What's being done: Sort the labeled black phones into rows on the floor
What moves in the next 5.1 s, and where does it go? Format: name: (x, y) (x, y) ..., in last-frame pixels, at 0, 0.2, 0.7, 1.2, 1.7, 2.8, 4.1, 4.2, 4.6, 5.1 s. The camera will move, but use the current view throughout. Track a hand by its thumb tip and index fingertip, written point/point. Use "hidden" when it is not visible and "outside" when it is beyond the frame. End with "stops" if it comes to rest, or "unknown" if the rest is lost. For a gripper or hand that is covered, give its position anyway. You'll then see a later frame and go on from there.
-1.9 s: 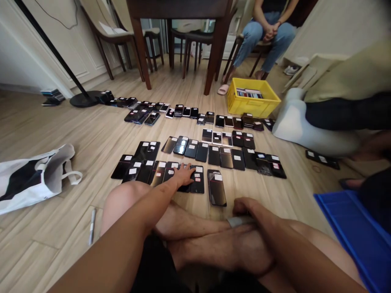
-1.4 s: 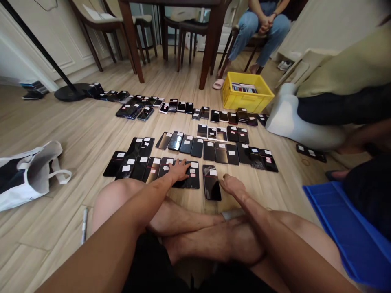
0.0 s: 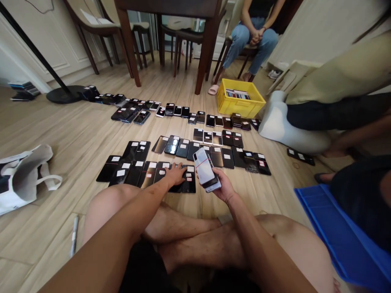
stack of black phones with white labels: (206, 170) (206, 171) (206, 173) (207, 180) (206, 181) (204, 184) stops
left hand: (184, 180)/(188, 169) (184, 180)/(188, 169) (185, 179)/(188, 169) (185, 179)/(189, 169) (184, 179)/(188, 169) (184, 179)/(188, 169) (182, 176)/(178, 164) stops
right hand: (211, 169)/(203, 170) (208, 168)/(203, 170) (206, 169)/(203, 168) (201, 179)/(208, 173) (201, 185)/(211, 175) (204, 187)/(208, 176) stops

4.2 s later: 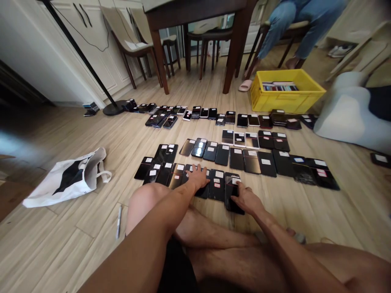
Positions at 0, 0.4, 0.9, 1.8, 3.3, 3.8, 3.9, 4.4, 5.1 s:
black phone with white label and pink sticker: hidden hidden hidden hidden hidden (293, 213) (293, 213) (278, 194) (261, 200)
left hand: (210, 180)/(206, 168) (210, 180)/(206, 168) (210, 180)/(206, 168) (210, 181)/(207, 168) (171, 159)/(169, 164) (170, 161)/(169, 154) (170, 161)/(169, 154) (170, 159)/(168, 152) (174, 164)/(170, 153)

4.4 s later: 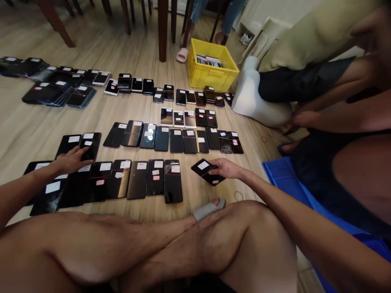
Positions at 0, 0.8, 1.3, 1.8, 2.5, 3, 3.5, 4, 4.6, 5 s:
black phone with white label and pink sticker: (208, 172) (196, 179) (190, 183) stops
left hand: (90, 157)/(85, 146) (96, 163)/(87, 148) (95, 164)/(88, 148) unknown
right hand: (208, 174)/(204, 172) (197, 178)/(195, 175) (198, 168)/(199, 167) (208, 159)/(208, 156) (222, 159)/(218, 156) (218, 164)/(212, 159) (215, 167)/(210, 162) (214, 168)/(209, 163) stops

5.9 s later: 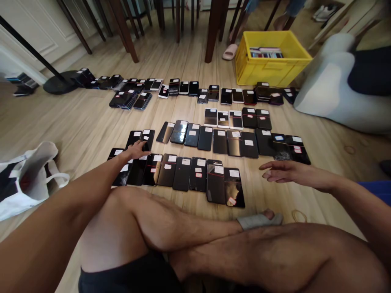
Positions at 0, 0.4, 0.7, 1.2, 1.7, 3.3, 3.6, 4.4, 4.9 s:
left hand: (150, 152)/(145, 141) (120, 128)/(117, 127) (115, 128)/(119, 128) (121, 128)/(121, 127) (121, 126)/(123, 128) (148, 145)/(142, 134) (149, 149)/(143, 137) (149, 152)/(143, 140) (149, 152)/(143, 140)

